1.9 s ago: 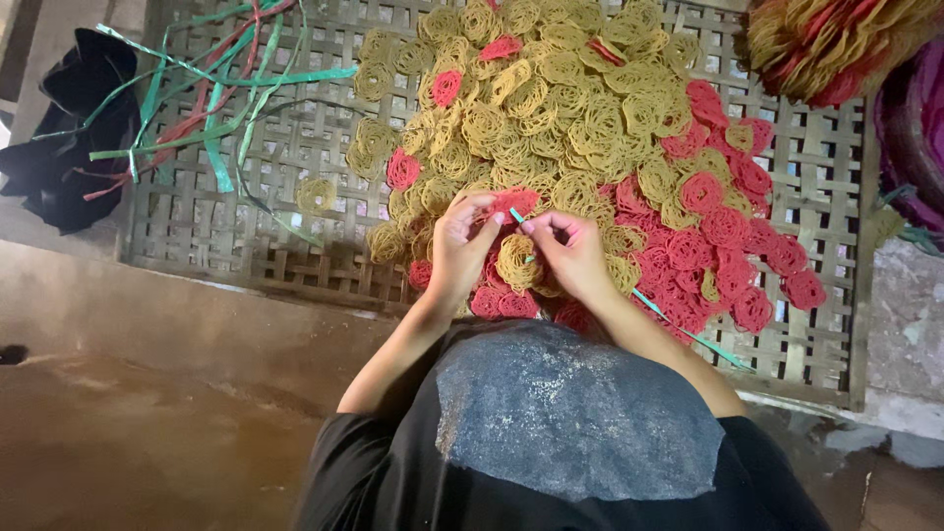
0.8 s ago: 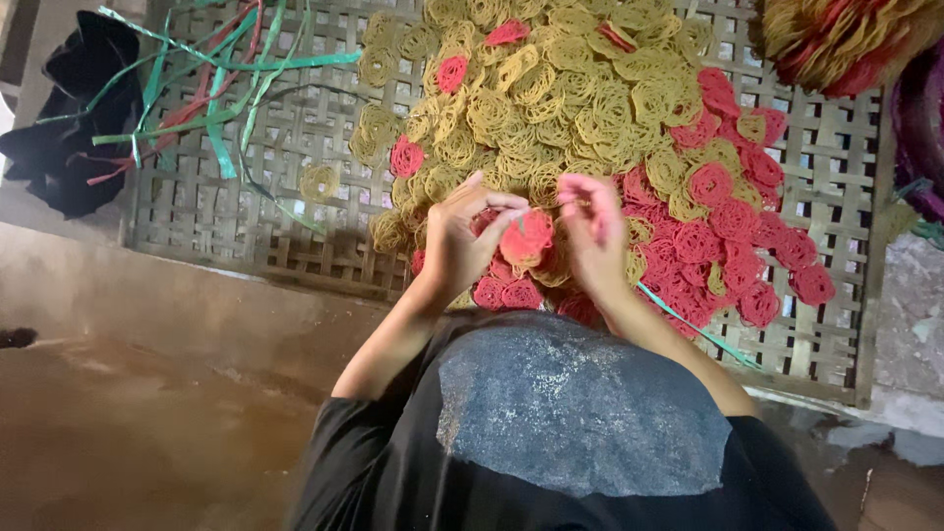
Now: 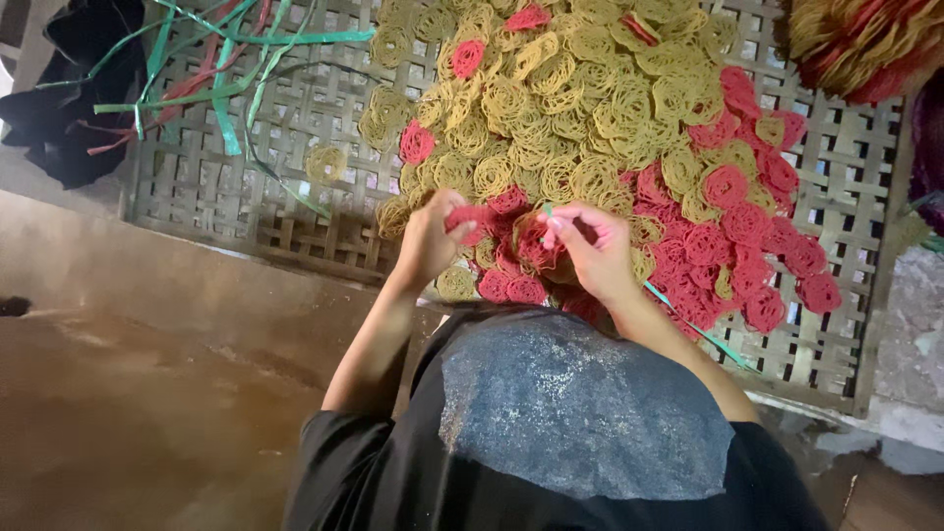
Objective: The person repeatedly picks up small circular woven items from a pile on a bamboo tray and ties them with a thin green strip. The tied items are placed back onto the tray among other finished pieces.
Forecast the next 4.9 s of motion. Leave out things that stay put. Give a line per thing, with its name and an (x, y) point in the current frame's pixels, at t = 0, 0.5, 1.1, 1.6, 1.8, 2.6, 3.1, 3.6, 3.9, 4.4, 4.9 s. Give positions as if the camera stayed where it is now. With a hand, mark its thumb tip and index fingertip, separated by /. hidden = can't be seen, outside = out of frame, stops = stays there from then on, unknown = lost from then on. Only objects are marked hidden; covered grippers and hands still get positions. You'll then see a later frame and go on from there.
green strip strung with red and yellow woven discs: (537, 245) (529, 259) (533, 256) (538, 256) (537, 253) (551, 260) (561, 246) (559, 243) (541, 256) (540, 256) (549, 283)
red woven disc: (469, 223) (516, 194) (529, 199) (546, 216) (538, 228) (536, 249) (572, 230) hidden hidden hidden hidden
red woven disc: hidden hidden hidden hidden hidden hidden hidden (499, 208) (524, 194) (547, 212) (544, 265)
left hand: (476, 222)/(467, 207) (506, 207)/(528, 165) (520, 214)/(549, 177) (520, 231)/(554, 198) (523, 221)/(547, 198) (534, 227)/(545, 220) (502, 233)/(501, 212) (493, 199)/(501, 177) (503, 193)/(521, 167) (519, 226)/(554, 201) (533, 243)/(547, 246)
right hand: (554, 221)/(544, 217) (536, 227)/(535, 237) (545, 218)/(541, 229) (549, 219)/(546, 221) (546, 220)/(543, 224) (551, 225)/(549, 210) (590, 211)/(589, 201) (583, 216)/(575, 217) (546, 224)/(541, 231) (548, 222)/(544, 229) (553, 253)/(553, 249)

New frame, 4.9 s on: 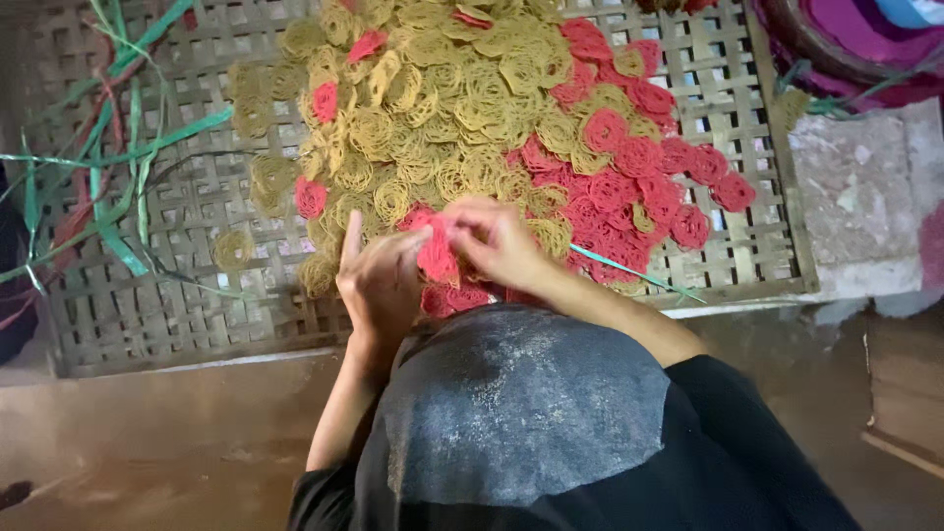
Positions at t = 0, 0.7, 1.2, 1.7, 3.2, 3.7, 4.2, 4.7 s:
green strip strung with red and yellow woven discs: (448, 265) (515, 275) (591, 270) (879, 259) (811, 248) (820, 221) (812, 199) (793, 202)
red woven disc: (437, 251) (475, 268) (589, 266) (889, 273) hidden hidden hidden hidden
yellow woven disc: hidden hidden hidden hidden hidden hidden (605, 78) (683, 172)
left hand: (412, 235)/(426, 232) (459, 268)/(471, 260) (580, 256)/(594, 254) (842, 258)/(855, 261) (757, 274)/(764, 278) (744, 251)/(739, 244) (597, 96)/(595, 88) (677, 172)/(680, 163)
right hand: (445, 236)/(446, 233) (567, 251)/(564, 224) (652, 273)/(655, 273) outside (816, 271)/(809, 263) (749, 244)/(749, 235) (747, 197)/(738, 196) (683, 191)/(685, 194)

